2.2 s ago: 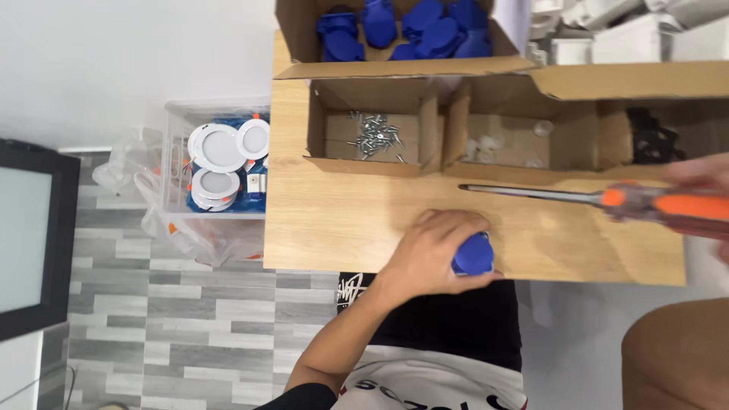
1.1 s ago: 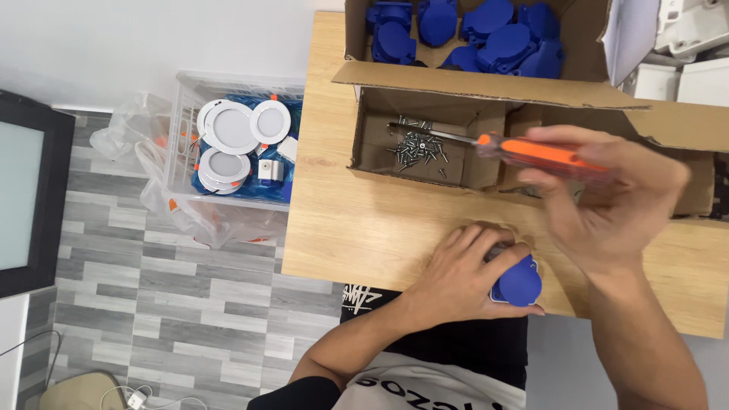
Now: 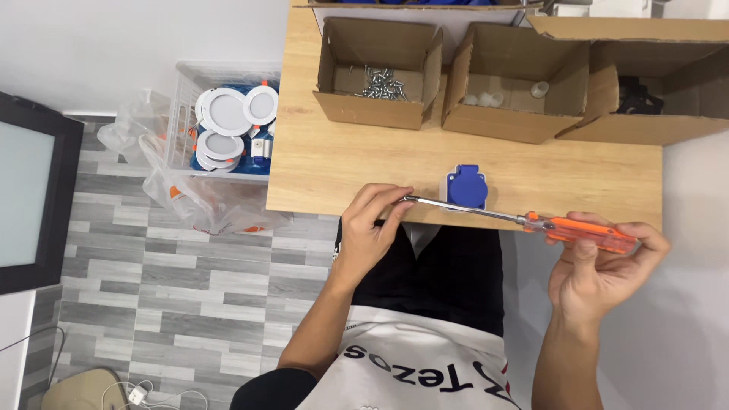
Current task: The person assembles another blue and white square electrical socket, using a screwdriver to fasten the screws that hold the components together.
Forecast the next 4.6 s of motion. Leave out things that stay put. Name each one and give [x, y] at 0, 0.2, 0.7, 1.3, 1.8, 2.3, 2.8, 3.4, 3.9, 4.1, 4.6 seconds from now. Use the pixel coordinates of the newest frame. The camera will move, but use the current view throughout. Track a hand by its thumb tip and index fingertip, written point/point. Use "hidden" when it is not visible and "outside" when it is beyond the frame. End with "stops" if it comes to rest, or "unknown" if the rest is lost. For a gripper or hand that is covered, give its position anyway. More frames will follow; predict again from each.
orange-handled screwdriver: [529, 221] [527, 229] [532, 250] [595, 264] [593, 194] [563, 195] [560, 200] [568, 199] [573, 200] [580, 208] [570, 200]
small silver screw: [406, 197] [405, 208] [404, 225] [463, 261] [496, 209] stops
left hand: [409, 200]/[410, 189] [405, 209]/[408, 202] [403, 224]/[405, 215] [451, 250]/[455, 231] [466, 215]/[482, 181] [468, 215]/[480, 182] stops
right hand: [589, 238]/[625, 232] [587, 250]/[626, 240] [580, 272]/[633, 266] [680, 290]/[657, 246] [649, 191]/outside [596, 210]/[667, 148] [551, 167]/[639, 147] [566, 203]/[637, 150] [587, 197]/[630, 131] [628, 234]/[652, 141] [555, 168]/[642, 134]

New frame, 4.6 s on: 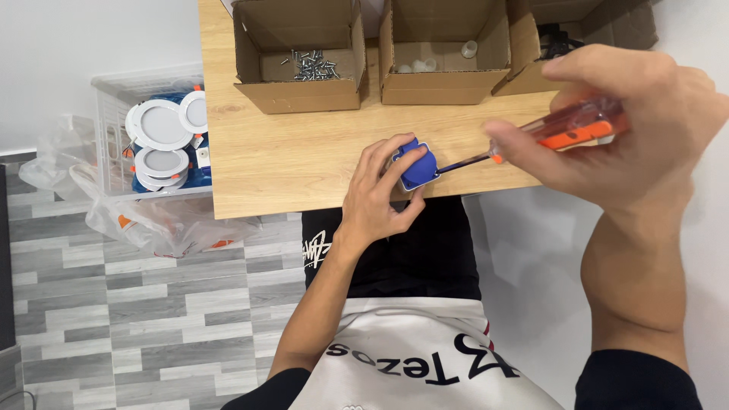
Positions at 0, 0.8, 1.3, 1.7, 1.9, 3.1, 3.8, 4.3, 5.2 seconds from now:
orange-handled screwdriver: [505, 149] [502, 148] [503, 152] [494, 147] [493, 144] [491, 145] [489, 146] [492, 142] [490, 151]
right hand: [485, 120]/[557, 70] [489, 141]/[536, 81] [541, 162]/[516, 93] [477, 129]/[521, 70] [465, 121]/[530, 70] [455, 132]/[526, 77] [478, 133]/[512, 80] [478, 148]/[507, 74] [486, 155]/[551, 76]

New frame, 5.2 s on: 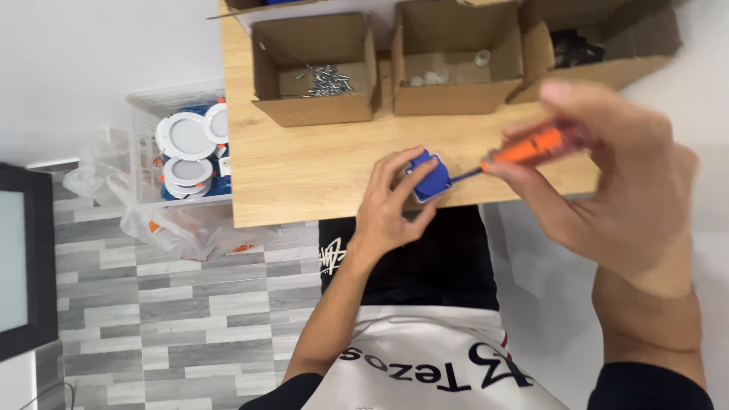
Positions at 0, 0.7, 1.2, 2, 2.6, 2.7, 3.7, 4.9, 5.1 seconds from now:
orange-handled screwdriver: [494, 163] [560, 212] [525, 102] [351, 60] [487, 156] [491, 182] [486, 276] [426, 257] [410, 257]
blue and white square socket: [428, 178] [435, 180] [441, 177] [435, 162] stops
small silver screw: hidden hidden hidden hidden [357, 119] [365, 148] [376, 261] hidden hidden
left hand: [437, 196]/[433, 161] [434, 190]/[430, 156] [430, 180]/[429, 152] [426, 176]/[410, 143] [365, 175]/[351, 144] [370, 183]/[355, 149] [378, 262]/[375, 253] [433, 280]/[421, 232] [420, 274]/[410, 222]
right hand: [491, 166]/[554, 89] [601, 213]/[581, 209] [559, 122]/[527, 101] [378, 73]/[401, 68] [532, 175]/[581, 171] [538, 204]/[583, 200] [529, 292]/[564, 288] [417, 265]/[429, 223] [413, 266]/[425, 212]

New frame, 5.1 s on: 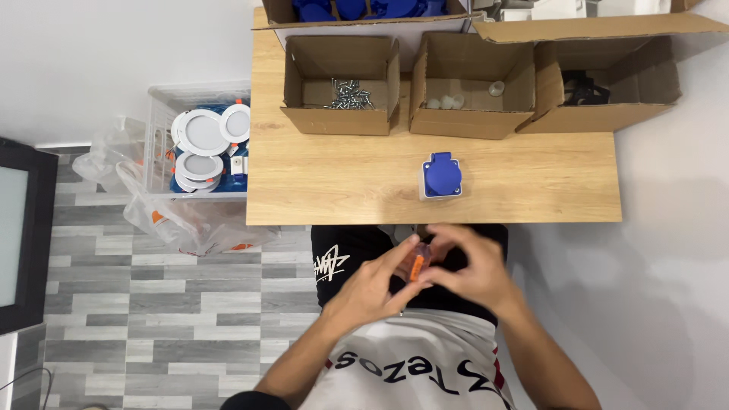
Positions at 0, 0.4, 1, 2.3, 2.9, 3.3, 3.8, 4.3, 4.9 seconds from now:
orange-handled screwdriver: [416, 264] [383, 220] [425, 153] hidden hidden hidden [443, 157] hidden hidden
small silver screw: hidden hidden [445, 178] [427, 187] [426, 187] [423, 188] [426, 190] hidden hidden
left hand: [424, 280]/[420, 231] [393, 233]/[361, 179] [438, 165]/[423, 117] [413, 131]/[438, 173] [470, 143]/[450, 123] [411, 139]/[455, 169] [486, 119]/[422, 105] [428, 131]/[458, 179] [453, 162]/[461, 143]
right hand: [417, 273]/[433, 223] [432, 204]/[440, 145] [434, 201]/[440, 150] [433, 197]/[443, 163] [434, 199]/[440, 146] [432, 200]/[445, 170] [434, 200]/[440, 148] [432, 199]/[443, 176] [433, 200]/[442, 158]

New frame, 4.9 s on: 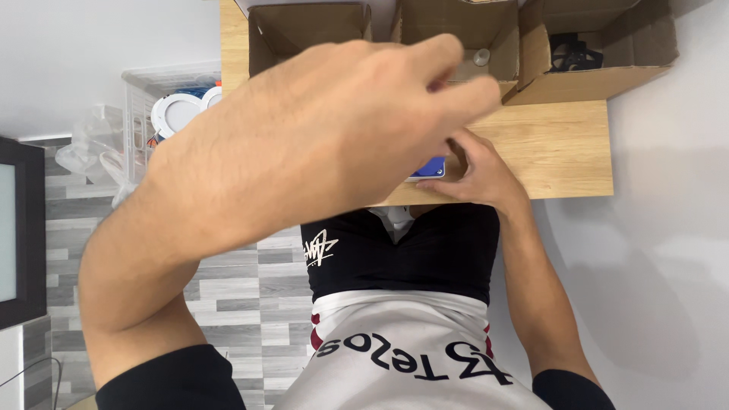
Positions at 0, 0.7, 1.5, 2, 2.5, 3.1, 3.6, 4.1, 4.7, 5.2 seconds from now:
orange-handled screwdriver: hidden hidden hidden hidden [435, 122] [437, 124] [438, 109] [436, 115] [402, 138] [341, 160]
left hand: [425, 146]/[431, 125] [419, 122]/[409, 111] [422, 123]/[424, 96] [408, 125]/[412, 166] [430, 129]/[418, 109] [433, 132]/[471, 105] [433, 130]/[481, 97] [417, 115]/[462, 112] [370, 126]/[434, 134] [383, 184]/[387, 163]
right hand: [418, 184]/[427, 139] [417, 183]/[430, 156] [415, 183]/[425, 148] [416, 182]/[437, 165] [416, 183]/[421, 129] [417, 183]/[421, 144] [418, 183]/[419, 154] [419, 180]/[418, 170] [420, 188]/[426, 133] [415, 194]/[424, 124]

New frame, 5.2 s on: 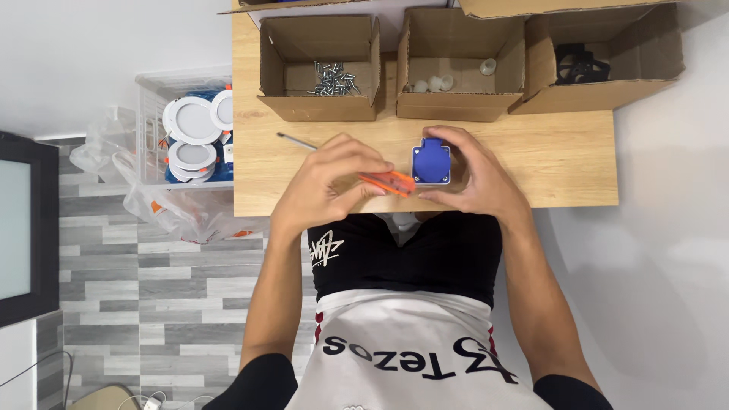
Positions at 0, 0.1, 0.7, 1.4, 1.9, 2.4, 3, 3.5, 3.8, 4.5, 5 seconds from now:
orange-handled screwdriver: [347, 166] [334, 162] [331, 156] [342, 162] stops
blue and white square socket: [432, 163] [431, 162] [442, 156] [440, 160] [449, 159] [452, 155] [454, 160] [446, 154] [452, 151] [324, 182] [160, 145]
small silver screw: [417, 180] [417, 178] [438, 168] hidden hidden hidden hidden hidden hidden hidden hidden
left hand: [388, 189]/[392, 170] [378, 184]/[378, 172] [378, 173]/[378, 163] [427, 183]/[419, 134] [443, 195]/[429, 128] [440, 191]/[437, 143] [444, 184]/[435, 124] [429, 175]/[441, 156] [452, 186]/[443, 121] [311, 201]/[337, 136] [128, 135]/[149, 130]
right hand: [419, 198]/[429, 130] [418, 195]/[428, 132] [435, 182]/[464, 126] [445, 192]/[464, 132] [441, 188]/[461, 138] [441, 204]/[467, 117] [447, 187]/[468, 138] [449, 189]/[472, 123] [450, 182]/[481, 138] [433, 181]/[458, 134] [428, 169]/[434, 143]

